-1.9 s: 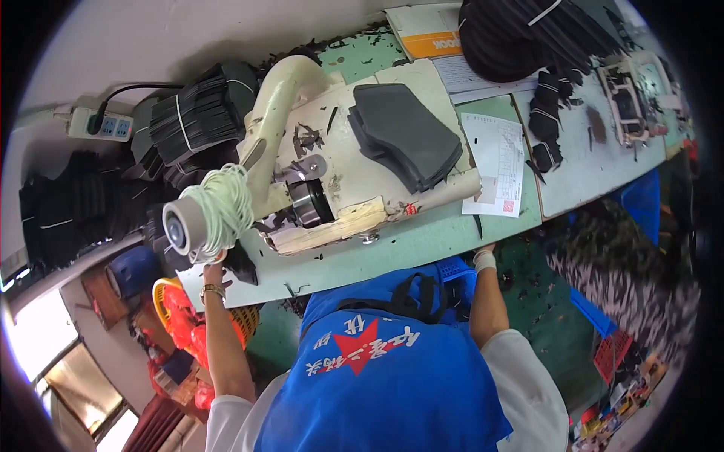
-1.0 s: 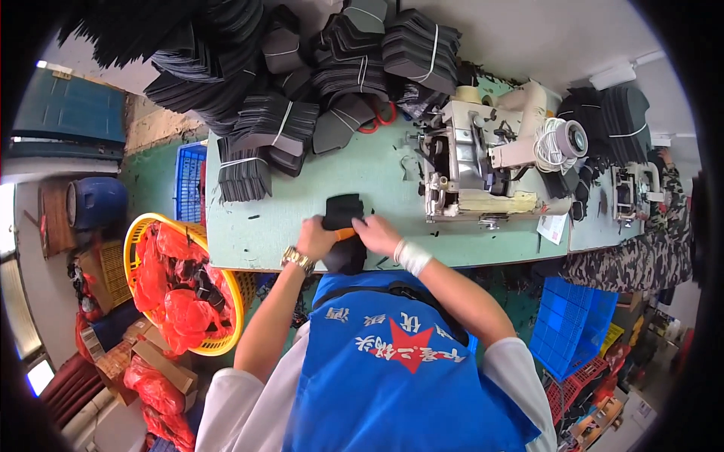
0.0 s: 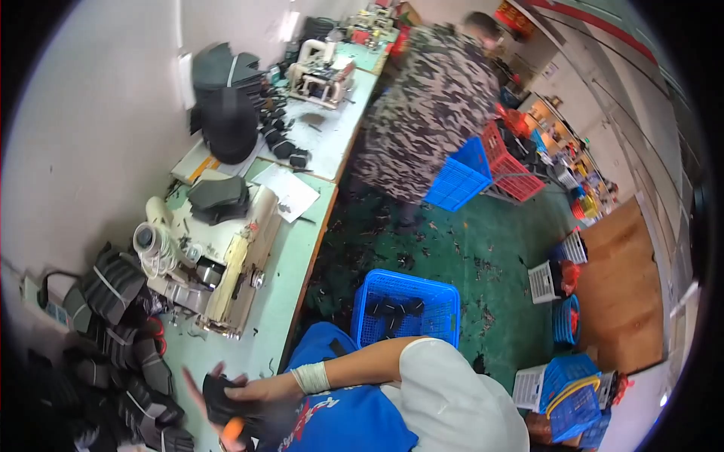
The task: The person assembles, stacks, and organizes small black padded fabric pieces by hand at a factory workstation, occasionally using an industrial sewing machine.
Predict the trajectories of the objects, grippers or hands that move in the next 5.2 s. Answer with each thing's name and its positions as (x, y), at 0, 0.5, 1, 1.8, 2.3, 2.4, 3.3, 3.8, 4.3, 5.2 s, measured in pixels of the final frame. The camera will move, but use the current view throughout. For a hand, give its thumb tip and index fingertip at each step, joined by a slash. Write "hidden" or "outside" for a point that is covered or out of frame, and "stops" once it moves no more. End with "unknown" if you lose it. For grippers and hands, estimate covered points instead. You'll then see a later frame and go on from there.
stack of black fabric pieces: (240, 409) (235, 370) (224, 347) (225, 347) (229, 337) (229, 323) (238, 309) (240, 309) (242, 309) (240, 302)
left hand: (217, 399)/(179, 368) (227, 375)/(195, 341) (232, 346)/(178, 331) (220, 351)/(188, 328) (216, 337)/(200, 305) (202, 332)/(192, 299) (210, 312)/(219, 318) (214, 314)/(219, 320) (217, 328)/(223, 326) (213, 317)/(220, 322)
right hand: (227, 388)/(224, 409) (252, 364)/(241, 382) (242, 334)/(229, 354) (252, 329)/(222, 335) (257, 324)/(234, 330) (258, 315)/(241, 317) (252, 300)/(249, 303) (250, 296)/(247, 295) (250, 296)/(247, 294) (247, 294)/(246, 282)

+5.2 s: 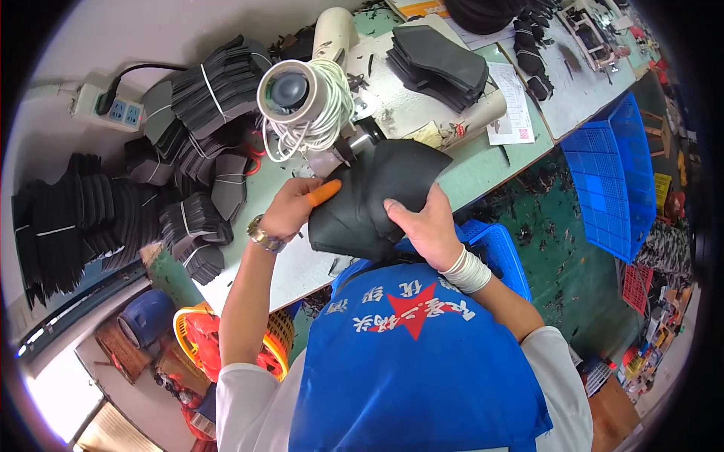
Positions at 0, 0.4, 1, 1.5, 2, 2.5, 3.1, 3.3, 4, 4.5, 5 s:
stack of black fabric pieces: (373, 198) (375, 199) (376, 195) (383, 192) (391, 187) (407, 235) (387, 261) (372, 257) (353, 217) (376, 204) (363, 192)
left hand: (329, 191)/(334, 196) (325, 203)/(331, 200) (326, 198)/(333, 192) (329, 201)/(340, 201) (332, 201)/(342, 196) (399, 248)/(408, 203) (333, 244)/(379, 160) (349, 244)/(379, 193) (326, 197)/(338, 199) (339, 192)/(342, 211) (323, 197)/(337, 198)
right hand: (390, 202)/(397, 183) (391, 201)/(409, 174) (390, 203)/(414, 174) (396, 204)/(417, 173) (404, 205)/(421, 171) (433, 233)/(400, 213) (408, 264)/(377, 242) (399, 234)/(367, 236) (386, 208)/(381, 211) (406, 197)/(402, 190) (392, 196)/(393, 189)

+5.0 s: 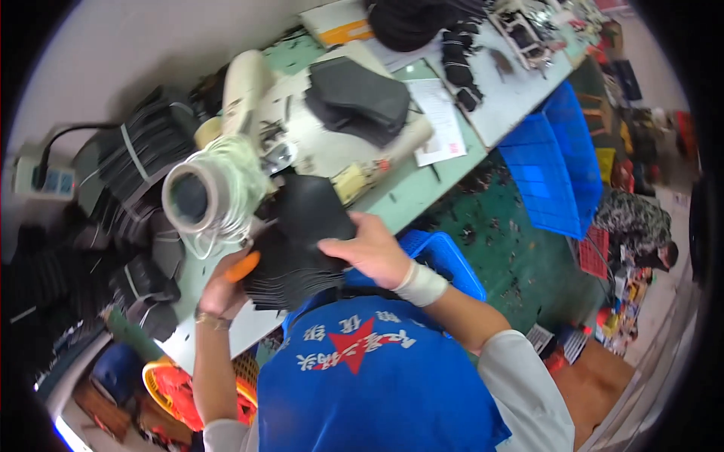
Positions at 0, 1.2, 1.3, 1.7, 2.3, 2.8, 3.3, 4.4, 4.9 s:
stack of black fabric pieces: (296, 240) (317, 237) (309, 235) (314, 235) (312, 233) (318, 231) (319, 227) (323, 210) (340, 208)
left hand: (258, 249)/(273, 246) (268, 242)/(280, 246) (264, 244)/(276, 246) (265, 244)/(281, 251) (266, 247)/(282, 251) (265, 262)/(281, 253) (266, 251)/(282, 251) (271, 247)/(291, 252) (294, 253)/(307, 248)
right hand: (324, 242)/(326, 233) (338, 233)/(335, 220) (336, 234)/(333, 221) (338, 233)/(336, 220) (335, 232)/(334, 218) (339, 231)/(348, 210) (336, 229)/(348, 206) (342, 231)/(344, 211) (353, 236)/(355, 210)

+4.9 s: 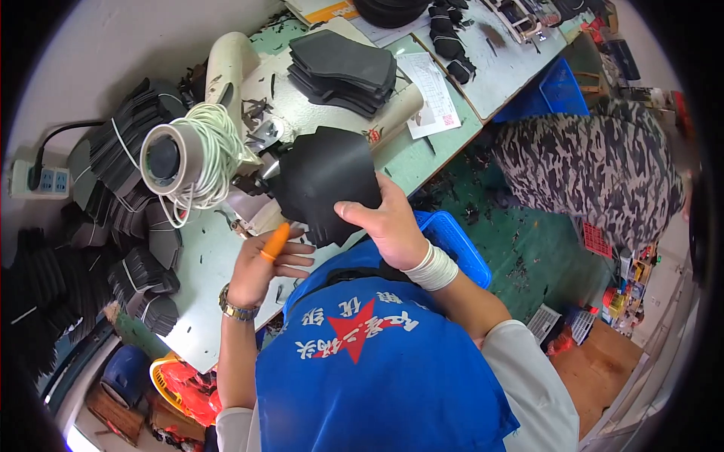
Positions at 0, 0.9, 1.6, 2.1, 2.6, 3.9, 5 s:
stack of black fabric pieces: (328, 184) (270, 282) (270, 277) (278, 276) (294, 254) (267, 270) (273, 262)
left hand: (284, 233)/(298, 229) (254, 288)/(252, 277) (259, 256)/(256, 256) (273, 310)/(259, 298) (271, 232)/(270, 227) (256, 225)/(261, 204) (227, 238)/(225, 205)
right hand: (342, 209)/(343, 183) (273, 146)/(270, 137) (318, 143)/(318, 138) (293, 256)/(298, 238) (313, 243)/(320, 231) (313, 190)/(304, 179) (357, 70)/(348, 48)

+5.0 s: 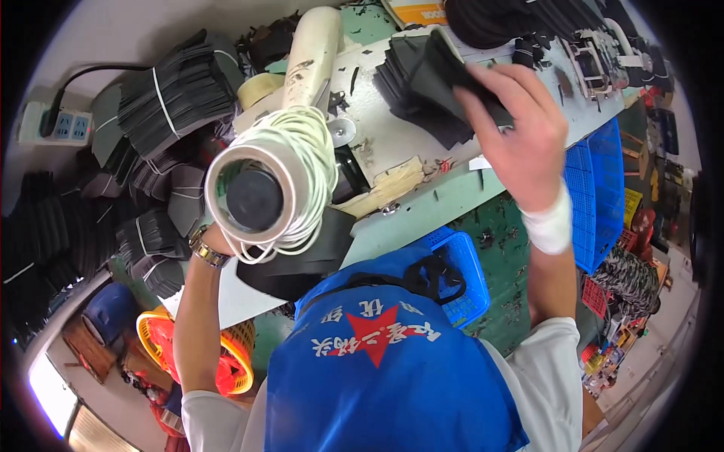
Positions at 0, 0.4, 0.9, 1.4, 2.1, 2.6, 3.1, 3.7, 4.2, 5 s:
stack of black fabric pieces: (300, 254) (309, 254) (294, 264) (349, 298) (355, 279) (305, 247) (308, 243) (300, 269) (298, 277) (312, 236)
left hand: (259, 223)/(263, 186) (271, 227)/(274, 186) (293, 219)/(289, 217) (336, 295)/(336, 287) (338, 282)/(337, 272) (288, 233)/(286, 225) (298, 219)/(303, 211) (294, 269)/(291, 254) (285, 281)/(281, 270) (299, 209)/(301, 201)
right hand: (459, 103)/(460, 78) (359, 197)/(349, 164) (371, 201)/(362, 190) (431, 117)/(421, 31) (454, 94)/(444, 63) (392, 98)/(408, 16) (330, 141)/(331, 131) (422, 132)/(419, 126) (325, 92)/(325, 72) (480, 126)/(470, 100)

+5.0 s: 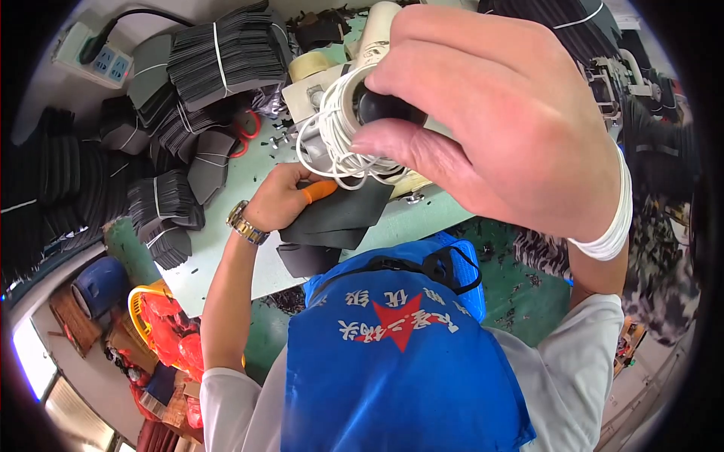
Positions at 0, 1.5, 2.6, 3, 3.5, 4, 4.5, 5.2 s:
stack of black fabric pieces: (336, 217) (315, 260) (323, 217) (328, 226) (321, 228) (324, 216) hidden hidden
stack of dark gray fabric pieces: (476, 80) (476, 80) (476, 80) (476, 80) (476, 80) (476, 80) (476, 80) (489, 88)
left hand: (331, 185)/(332, 179) (307, 269)/(298, 260) (297, 189)/(298, 174) (319, 191)/(327, 175) (325, 196)/(333, 178) (326, 191)/(332, 175) (385, 244)/(371, 258) (451, 75)/(458, 81)
right hand: (539, 106)/(532, 88) (422, 186)/(424, 172) (415, 186)/(413, 176) (426, 179)/(419, 161) (427, 195)/(422, 181) (441, 195)/(435, 180) (493, 112)/(499, 85) (474, 89)/(466, 44)

